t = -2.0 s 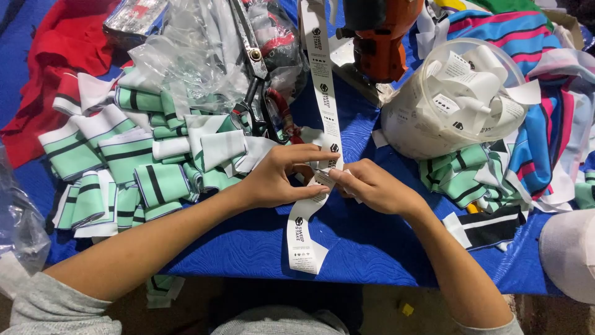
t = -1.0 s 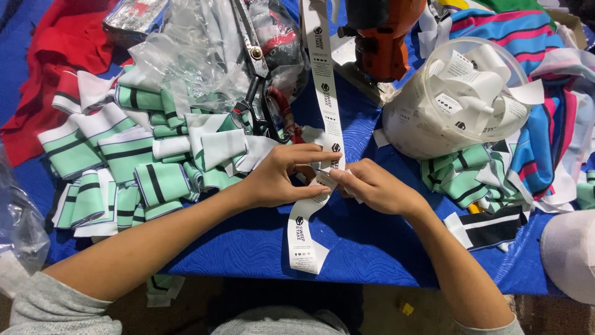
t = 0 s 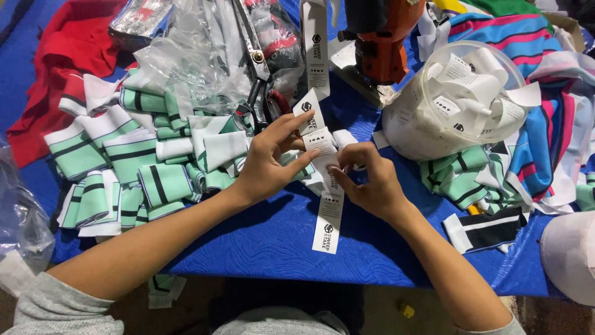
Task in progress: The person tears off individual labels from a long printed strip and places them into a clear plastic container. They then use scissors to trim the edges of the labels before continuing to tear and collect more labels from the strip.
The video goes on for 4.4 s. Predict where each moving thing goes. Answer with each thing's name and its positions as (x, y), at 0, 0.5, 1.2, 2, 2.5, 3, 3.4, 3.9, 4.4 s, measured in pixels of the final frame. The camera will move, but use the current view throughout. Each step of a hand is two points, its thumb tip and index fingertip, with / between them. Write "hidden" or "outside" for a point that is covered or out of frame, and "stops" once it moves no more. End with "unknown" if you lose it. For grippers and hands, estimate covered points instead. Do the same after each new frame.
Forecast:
long white printed label strip: (317, 56) (317, 56) (317, 56) (317, 56) (317, 56) (321, 83) (324, 96) (320, 108) (320, 108)
cut length of white printed labels: (327, 172) (337, 151) (336, 162) (327, 160) (500, 100) (476, 95) (477, 90) stops
left hand: (317, 154)/(313, 110) (325, 168)/(328, 166) (324, 167)/(326, 162) (315, 152)/(328, 147) (319, 170)/(325, 156) (318, 168)/(321, 160) (332, 194)/(326, 195) (335, 225)/(336, 208) (329, 194)/(329, 183)
right hand: (332, 169)/(342, 157) (342, 154)/(345, 133) (353, 152)/(344, 145) (332, 176)/(322, 166) (500, 110)/(501, 111) (442, 124)/(444, 125) (440, 126)/(446, 106) (450, 123)/(463, 99) (360, 153)/(370, 139)

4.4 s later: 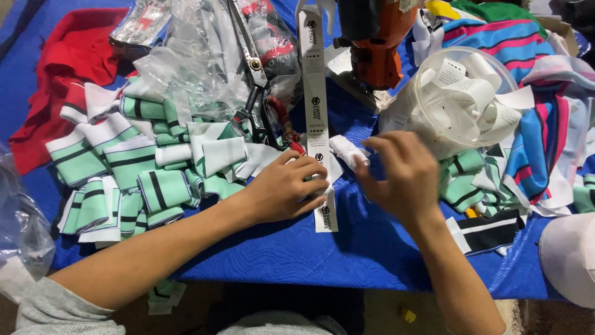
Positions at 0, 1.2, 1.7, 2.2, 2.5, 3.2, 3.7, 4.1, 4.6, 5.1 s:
thread snips wrapped in white cloth: (349, 153) (346, 170) (363, 158) (357, 164) (350, 170) (342, 180) stops
left hand: (327, 198)/(326, 187) (315, 188)/(315, 165) (319, 170)/(320, 151) (311, 167)/(325, 140) (320, 175)/(328, 148) (324, 185)/(333, 156) stops
right hand: (356, 157)/(366, 143) (329, 174)/(344, 182) (333, 162)/(335, 164) (345, 163)/(349, 186) (343, 169)/(352, 194) (333, 171)/(344, 197) stops

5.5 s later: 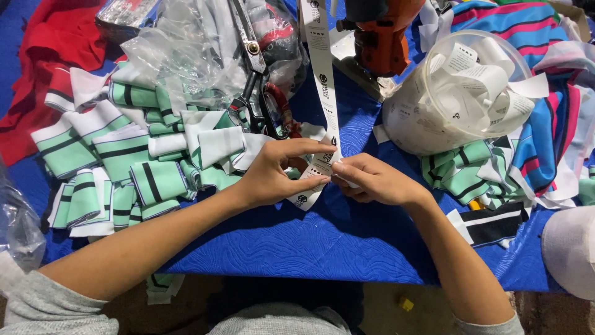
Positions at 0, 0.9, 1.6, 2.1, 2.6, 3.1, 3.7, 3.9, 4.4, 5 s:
long white printed label strip: (326, 96) (327, 97) (327, 98) (326, 98) (315, 55) (315, 55) (321, 82) (323, 87) (322, 94) (325, 95)
thread snips wrapped in white cloth: (341, 173) (341, 173) (340, 172) (337, 171) (351, 140) stops
short cut length of white printed labels: hidden hidden hidden hidden (308, 140) (324, 142) (476, 90) stops
left hand: (325, 179)/(335, 147) (326, 181)/(335, 148) (326, 181)/(336, 146) (327, 182)/(337, 144) (317, 151)/(315, 109) (316, 158)/(326, 122) (321, 159)/(321, 119) (326, 175)/(319, 118) (329, 193)/(336, 146) (332, 188)/(334, 136)
right hand: (333, 162)/(346, 188) (330, 161)/(345, 189) (331, 163)/(345, 190) (329, 162)/(346, 189) (334, 154)/(350, 123) (337, 151)/(334, 150) (451, 120)/(443, 112) (432, 115)/(442, 103) (446, 126)/(462, 96) (366, 143)/(351, 167)

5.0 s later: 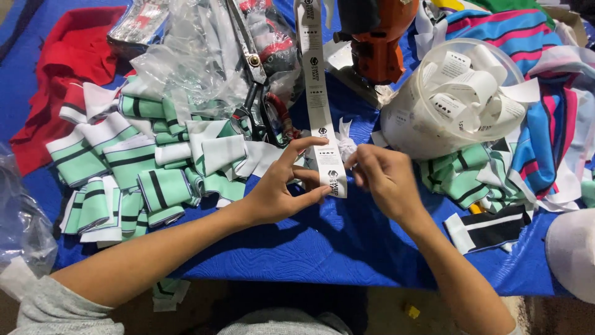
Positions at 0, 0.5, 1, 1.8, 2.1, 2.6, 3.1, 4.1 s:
long white printed label strip: (318, 102) (310, 102) (309, 109) (308, 113) (308, 113) (309, 119) (305, 122) (310, 130)
thread snips wrapped in white cloth: (347, 147) (347, 147) (347, 147) (369, 148) (361, 160) (350, 171) (345, 180) (360, 156)
left hand: (328, 191)/(329, 141) (306, 154)/(304, 121) (308, 156)/(305, 128) (311, 169)/(316, 136) (310, 164)/(311, 132) (314, 162)/(312, 135) (310, 155)/(304, 125) (311, 158)/(315, 150)
right hand: (360, 148)/(347, 172) (323, 185)/(324, 191) (340, 162)/(347, 180) (375, 145)/(369, 135) (330, 168)/(334, 161) (321, 180)/(323, 176) (324, 195)/(324, 186) (340, 150)/(333, 153)

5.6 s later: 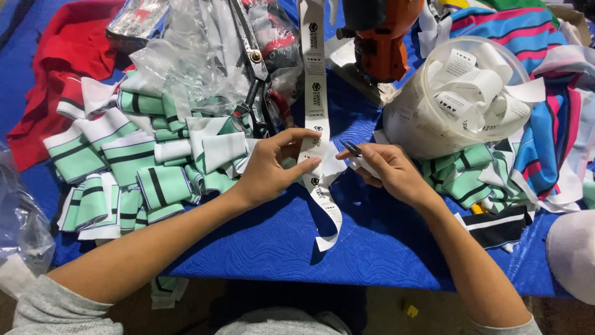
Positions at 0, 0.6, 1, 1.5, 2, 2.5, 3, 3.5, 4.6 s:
long white printed label strip: (317, 126) (327, 123) (332, 124) (330, 125) (327, 125) (326, 126) (326, 127) (327, 128) (322, 127)
thread snips wrapped in white cloth: (362, 160) (346, 168) (345, 167) (344, 168) (343, 168) (342, 169) (341, 169) (341, 169) (330, 166)
left hand: (318, 164)/(320, 137) (325, 174)/(331, 140) (323, 176)/(332, 142) stops
right hand: (363, 147)/(342, 160) (345, 167)/(328, 162) (337, 166)/(321, 170) (335, 166)/(331, 186) (333, 165)/(334, 189) (334, 166)/(333, 190) (334, 167)/(338, 192) (334, 166)/(333, 189) (328, 163)/(330, 186)

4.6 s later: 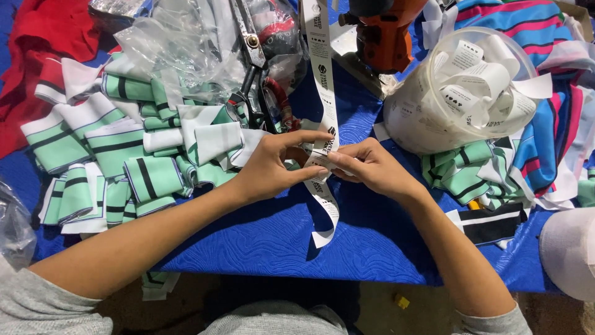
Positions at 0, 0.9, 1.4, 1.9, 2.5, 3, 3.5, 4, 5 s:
long white printed label strip: (329, 119) (330, 121) (328, 120) (322, 118) (319, 53) (319, 53) (319, 53) (319, 53) (320, 72)
thread snips wrapped in white cloth: (331, 160) (329, 159) (329, 159) (345, 157) (358, 141) stops
cut length of white printed labels: hidden hidden hidden hidden (312, 166) (326, 161) (332, 151) (333, 145) (476, 85)
left hand: (325, 173)/(333, 135) (323, 174)/(333, 135) (324, 175)/(333, 136) (322, 166)/(325, 123) (312, 142)/(309, 101) (322, 163)/(327, 138) (324, 165)/(324, 153) (322, 159)/(322, 150) (315, 166)/(332, 151)
right hand: (328, 156)/(329, 180) (327, 159)/(339, 186) (326, 158)/(339, 185) (338, 149)/(331, 168) (315, 176)/(334, 165) (331, 153)/(341, 124) (344, 140)/(340, 145) (341, 145)/(364, 111) (427, 107)/(448, 92)

